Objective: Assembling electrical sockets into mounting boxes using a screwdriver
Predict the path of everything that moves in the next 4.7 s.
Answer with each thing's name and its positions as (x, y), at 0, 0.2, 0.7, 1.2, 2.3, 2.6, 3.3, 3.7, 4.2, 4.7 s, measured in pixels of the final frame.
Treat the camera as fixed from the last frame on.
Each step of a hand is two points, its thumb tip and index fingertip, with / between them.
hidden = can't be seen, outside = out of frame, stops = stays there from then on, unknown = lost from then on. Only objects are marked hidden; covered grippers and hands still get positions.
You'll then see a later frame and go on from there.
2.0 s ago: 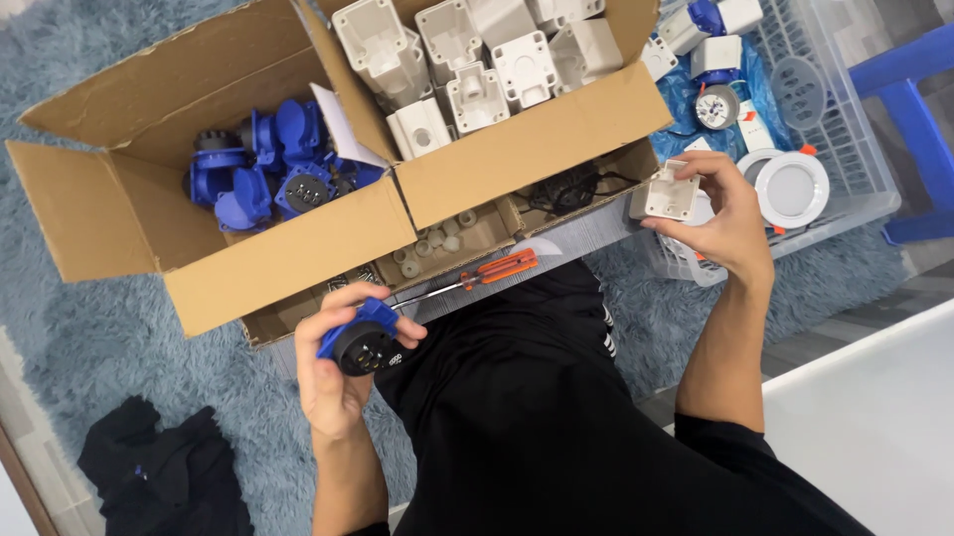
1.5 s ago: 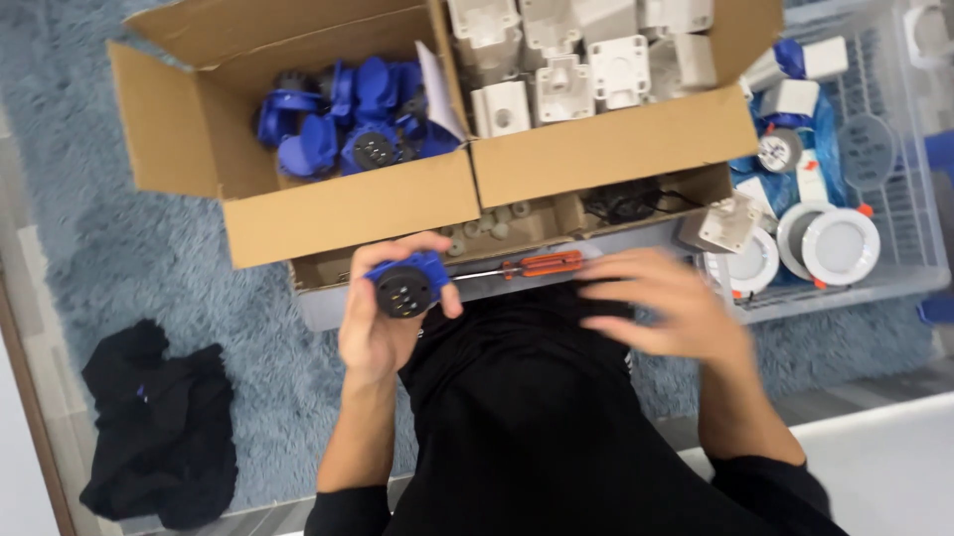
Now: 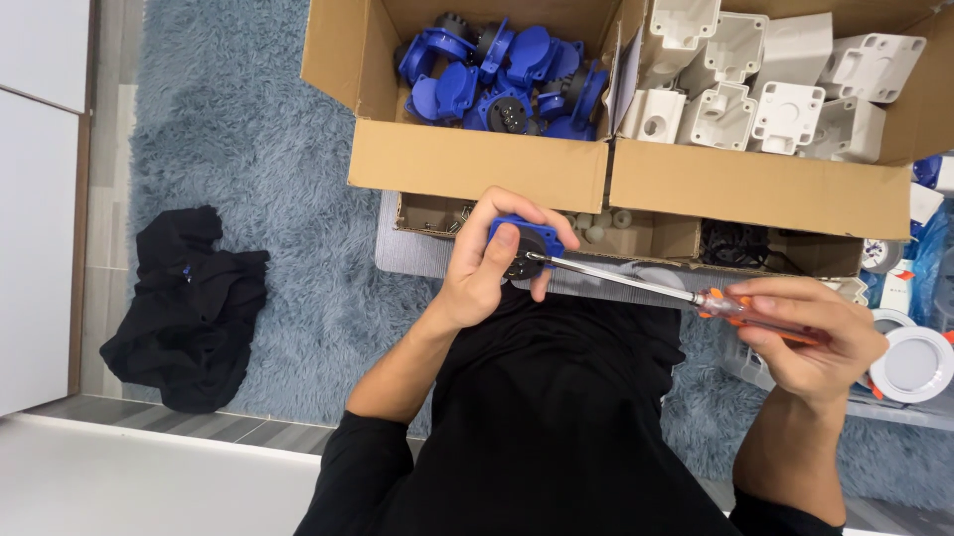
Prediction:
blue socket with black back: (523, 249) (530, 250) (513, 240) (515, 235) (503, 223) (516, 223) (509, 229) (513, 225) (502, 219) (511, 219)
orange-handled screwdriver: (689, 296) (691, 303) (669, 297) (668, 294) (643, 295) (641, 294) (630, 302) (629, 300) (647, 294) (638, 289)
left hand: (513, 228)/(536, 227) (525, 222)/(551, 231) (501, 217)/(528, 216) (504, 208)/(532, 214) (491, 190)/(520, 203) (502, 190)/(531, 206) (491, 202)/(523, 206) (499, 185)/(539, 202) (479, 183)/(516, 196) (495, 181)/(526, 202)
right hand: (738, 329)/(759, 304) (739, 328)/(761, 299) (718, 327)/(728, 293) (714, 325)/(730, 294) (669, 317)/(679, 291) (666, 315)/(673, 287) (653, 325)/(663, 299) (647, 325)/(646, 300) (670, 317)/(684, 290) (657, 309)/(669, 284)

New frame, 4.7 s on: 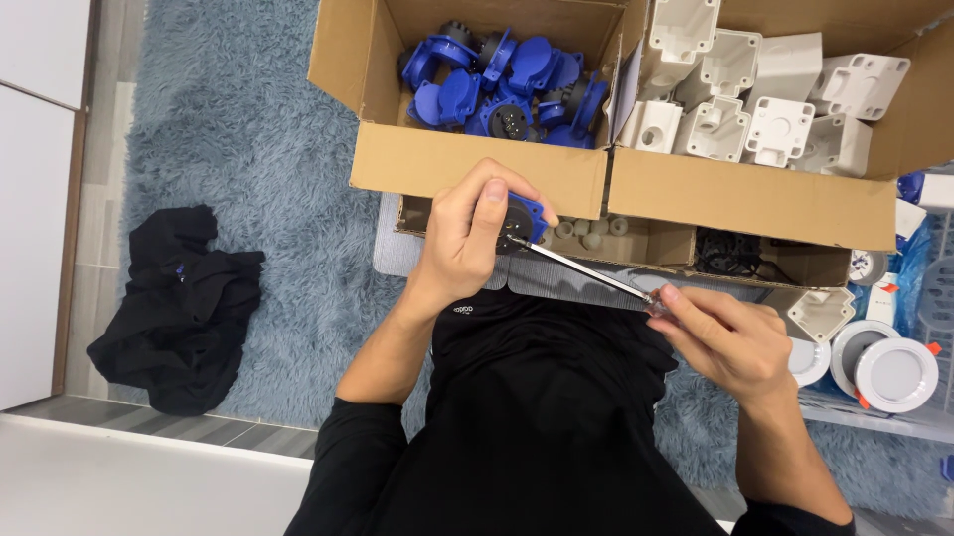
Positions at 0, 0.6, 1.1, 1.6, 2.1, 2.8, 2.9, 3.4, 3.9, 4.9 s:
blue socket with black back: (517, 222) (515, 218) (507, 216) (510, 218) (485, 199) (549, 215) (557, 220) (572, 238) (587, 250) (578, 230)
orange-handled screwdriver: (638, 295) (616, 296) (627, 285) (627, 278) (644, 276) (703, 295) (669, 310) (602, 313) (755, 188) (706, 302)
left hand: (504, 184)/(532, 206) (508, 170)/(546, 193) (489, 175)/(530, 193) (500, 169)/(524, 205) (448, 168)/(487, 164) (543, 232)/(538, 175) (534, 207)/(565, 160) (541, 218)/(586, 195) (548, 217)/(595, 235) (581, 255)/(593, 199)
right hand: (655, 315)/(668, 290) (635, 326)/(638, 297) (657, 313)/(662, 292) (650, 295)/(655, 289) (662, 306)/(682, 278) (628, 280)/(670, 293) (605, 273)/(645, 249) (567, 265)/(598, 212) (690, 217)/(648, 229) (605, 284)/(634, 217)

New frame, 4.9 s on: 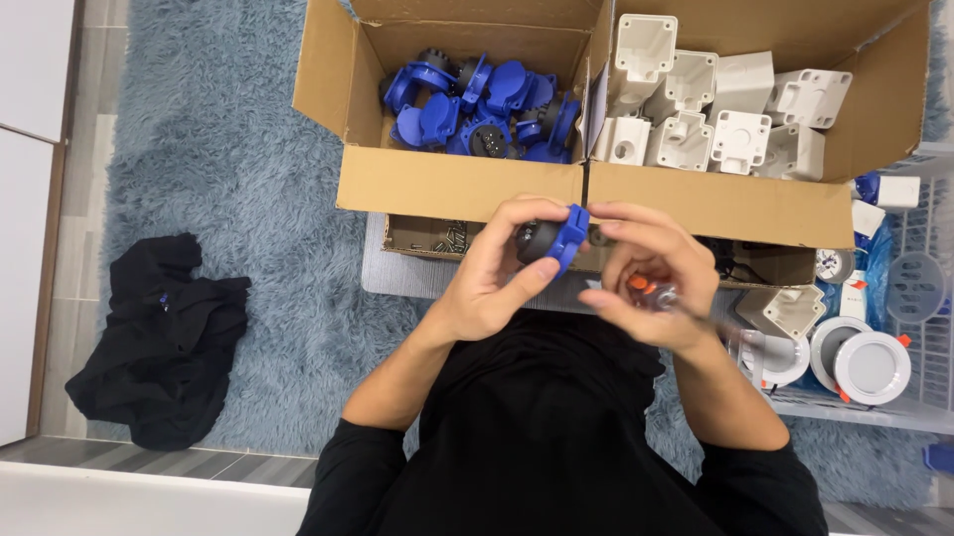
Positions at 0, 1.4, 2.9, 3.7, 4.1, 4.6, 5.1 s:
blue socket with black back: (555, 241) (578, 245) (539, 243) (428, 178) (365, 196) (359, 143) (333, 157)
orange-handled screwdriver: (678, 304) (726, 270) (699, 254) (515, 351) (506, 330) (498, 324) (498, 323)
left hand: (558, 265)/(567, 211) (584, 296)/(564, 188) (563, 270)/(548, 197) (369, 177)/(412, 141) (310, 171)/(353, 135) (328, 158)/(317, 70) (287, 106)/(342, 118)
right hand: (584, 291)/(606, 227) (606, 263)/(617, 229) (619, 268)/(602, 222) (522, 356)/(523, 350) (517, 337)/(516, 328) (511, 318)/(520, 311) (510, 315)/(518, 311)

